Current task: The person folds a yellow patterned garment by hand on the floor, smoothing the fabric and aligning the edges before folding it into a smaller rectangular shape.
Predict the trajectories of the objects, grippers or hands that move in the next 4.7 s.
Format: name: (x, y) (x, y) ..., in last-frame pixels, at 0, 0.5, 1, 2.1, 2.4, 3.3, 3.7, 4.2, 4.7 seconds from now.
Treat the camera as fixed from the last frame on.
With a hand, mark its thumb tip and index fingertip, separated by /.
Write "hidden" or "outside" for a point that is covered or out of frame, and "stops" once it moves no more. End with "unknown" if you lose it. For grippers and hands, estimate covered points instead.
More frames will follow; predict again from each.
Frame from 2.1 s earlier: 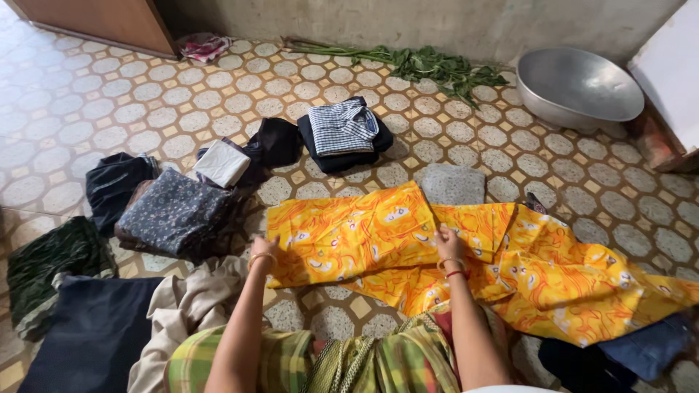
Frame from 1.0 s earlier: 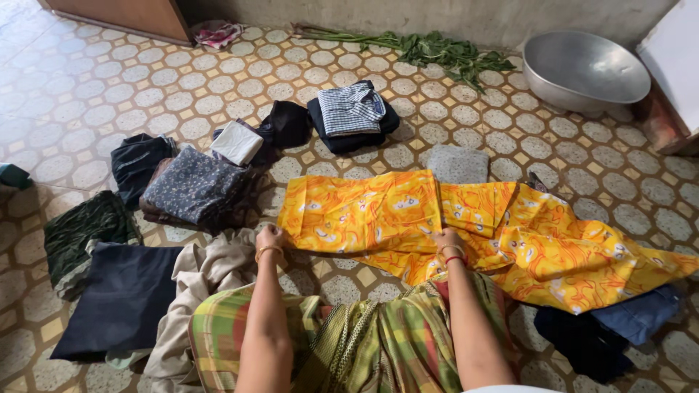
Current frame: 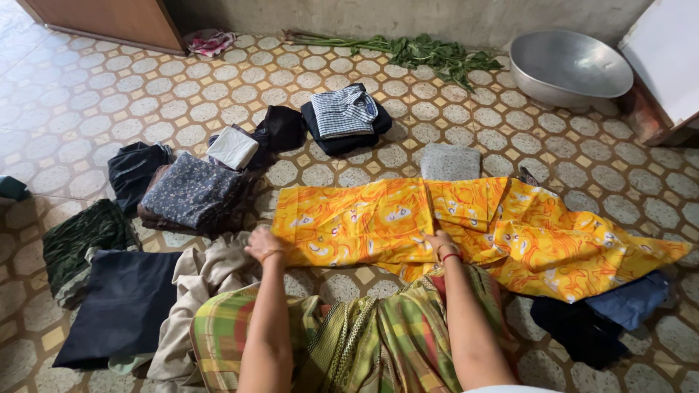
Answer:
small folded yellow patterned garment: (354, 223) (354, 227) (319, 214) (369, 220) (375, 220) (377, 219) (374, 222) (364, 225) (347, 219)
left hand: (280, 235)/(266, 231) (381, 265)/(369, 240) (355, 257)/(356, 239) (318, 228)/(313, 224) (347, 245)/(344, 239) (337, 239)/(327, 223) (323, 231)/(318, 233) (317, 235)/(303, 224) (340, 235)/(328, 227)
right hand: (417, 228)/(428, 232) (418, 224)/(422, 224) (342, 195)/(351, 186) (328, 221)/(303, 228) (352, 224)/(331, 231) (338, 235)/(351, 224) (393, 220)/(407, 211) (406, 239)/(416, 246) (362, 220)/(368, 219)

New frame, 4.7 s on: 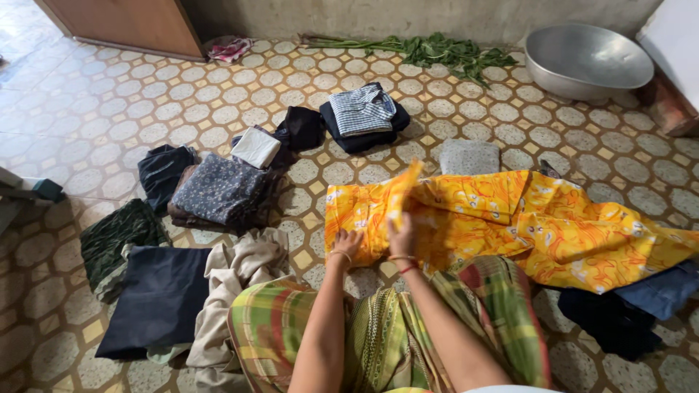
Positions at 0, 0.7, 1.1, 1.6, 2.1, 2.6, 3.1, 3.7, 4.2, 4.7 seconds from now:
small folded yellow patterned garment: (371, 216) (350, 219) (350, 221) (356, 225) (360, 226) (360, 226) (362, 228) (365, 224) (363, 216) (348, 216)
left hand: (364, 231)/(350, 225) (330, 227)/(331, 230) (330, 226)/(330, 232) (340, 240)/(334, 245) (356, 250)/(349, 259) (363, 257)/(353, 267) (349, 259)/(336, 261) (359, 229)/(361, 232) (347, 217)/(350, 217) (347, 227)/(347, 226)
right hand: (387, 216)/(393, 215) (359, 250)/(361, 224) (368, 248)/(368, 239) (383, 250)/(381, 250) (395, 249)/(397, 244) (393, 250)/(397, 238) (400, 250)/(401, 249) (400, 248)/(404, 228) (403, 233)/(402, 223) (390, 235)/(392, 221)

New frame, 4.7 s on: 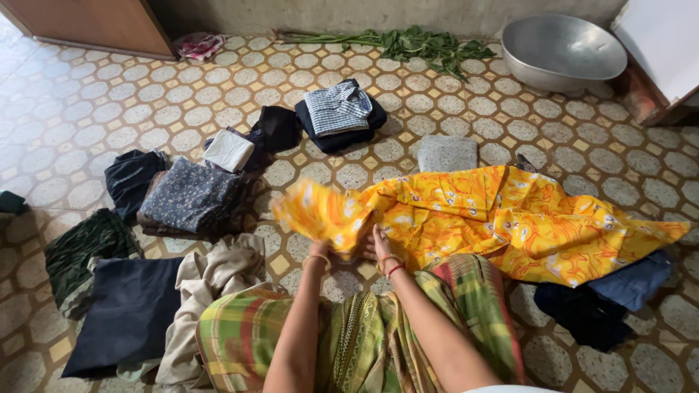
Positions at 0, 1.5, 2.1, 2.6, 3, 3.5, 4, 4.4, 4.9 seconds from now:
small folded yellow patterned garment: (325, 216) (316, 216) (348, 214) (349, 215) (348, 217) (354, 213) stops
left hand: (324, 227)/(325, 226) (318, 228)/(312, 230) (309, 242)/(292, 239) (301, 241)/(285, 238) (302, 232)/(291, 225) (320, 232)/(301, 219) stops
right hand: (369, 234)/(371, 220) (348, 215)/(346, 209) (405, 213)/(415, 207) (401, 218)/(415, 227) (403, 213)/(408, 214) (320, 218)/(324, 213) (306, 209)/(314, 206) (295, 212)/(294, 195) (292, 221)/(292, 204)

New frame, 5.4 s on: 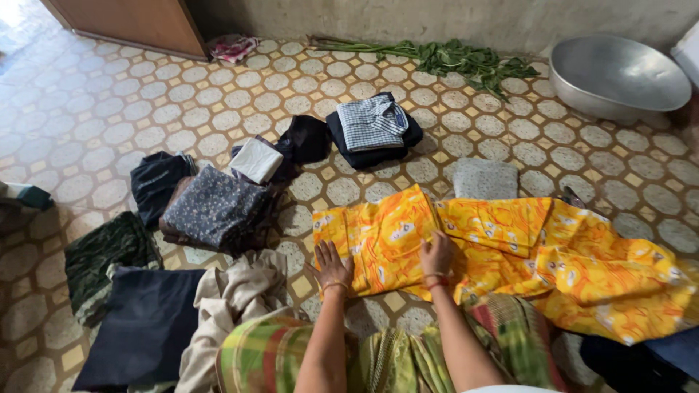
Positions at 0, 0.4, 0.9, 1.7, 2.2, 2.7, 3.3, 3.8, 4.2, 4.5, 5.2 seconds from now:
small folded yellow patterned garment: (378, 242) (376, 245) (351, 251) (340, 251) (342, 248) (315, 226) (317, 247) (317, 247) (338, 231) (348, 255) (359, 252)
left hand: (351, 257)/(329, 242) (379, 268)/(362, 244) (339, 242)/(340, 243) (315, 261)/(309, 262) (326, 257)/(318, 264) (307, 239)/(311, 238) (313, 259)/(283, 251) (312, 265)/(279, 257) (325, 235)/(303, 206) (313, 262)/(297, 254) (381, 248)/(377, 236)
right hand: (421, 235)/(432, 227) (429, 253)/(441, 255) (334, 270)/(334, 269) (345, 298)/(345, 275) (351, 302)/(348, 278) (379, 282)/(386, 261) (384, 278)/(387, 263) (379, 285)/(382, 266) (389, 266)/(400, 244) (365, 280)/(371, 261) (375, 275)/(386, 251)

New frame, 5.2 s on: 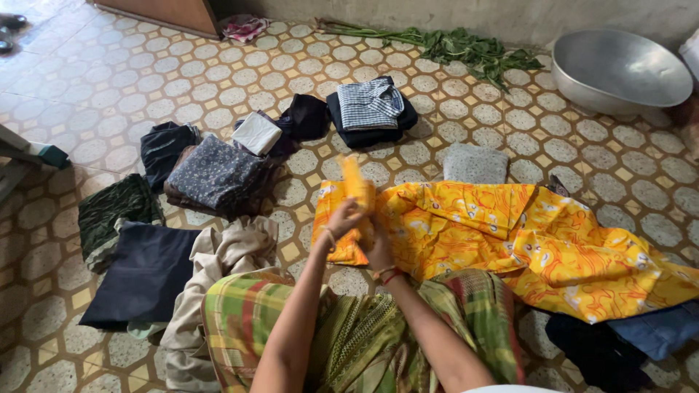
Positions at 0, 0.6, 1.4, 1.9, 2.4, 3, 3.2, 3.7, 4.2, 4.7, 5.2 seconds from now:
small folded yellow patterned garment: (345, 216) (374, 215) (385, 212) (385, 215) (384, 217) (387, 212) (386, 214) (378, 214) (370, 214) (356, 213) (356, 211)
left hand: (365, 214)/(364, 204) (363, 233)/(342, 212) (363, 211)/(356, 209) (370, 213)/(369, 203) (359, 205)/(344, 189) (362, 220)/(344, 203) (361, 230)/(343, 212) (364, 229)/(348, 207) (382, 253)/(380, 245) (337, 212)/(334, 209) (332, 217)/(325, 217)
right hand: (357, 238)/(370, 218) (426, 226)/(448, 222) (377, 216)/(373, 211) (372, 223)/(374, 219) (369, 228)/(375, 225) (369, 223)/(378, 224) (368, 224)/(377, 224) (425, 227)/(442, 233) (390, 221)/(399, 217) (341, 242)/(342, 235) (354, 252)/(350, 228)

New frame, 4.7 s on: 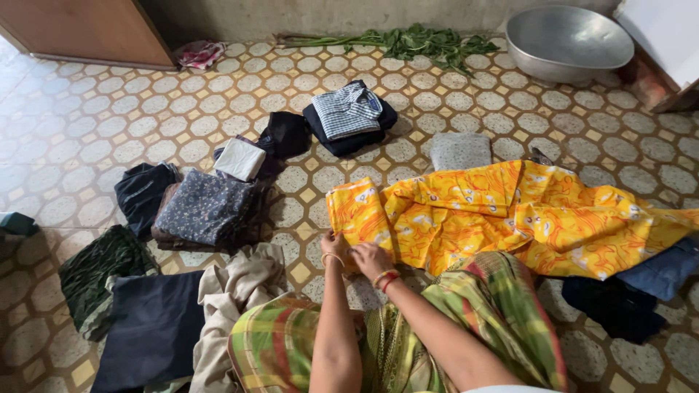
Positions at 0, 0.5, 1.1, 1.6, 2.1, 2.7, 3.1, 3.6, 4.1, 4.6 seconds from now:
small folded yellow patterned garment: (360, 222) (360, 219) (347, 208) (327, 208) (324, 206) (326, 207) (326, 210) (327, 208) (330, 203) (321, 205)
left hand: (342, 224)/(336, 222) (338, 231)/(330, 232) (338, 202)/(336, 202) (343, 243)/(326, 224) (315, 216)/(302, 201) (300, 235)/(289, 233) (302, 240)/(291, 239) (300, 225)/(296, 214) (322, 233)/(300, 217) (316, 225)/(297, 216)
right hand: (352, 253)/(352, 246) (366, 261)/(357, 238) (387, 228)/(392, 219) (389, 234)/(393, 226) (381, 234)/(384, 227) (365, 238)/(370, 226) (341, 233)/(341, 212) (331, 227)/(338, 210) (299, 230)/(293, 215) (335, 200)/(355, 182)

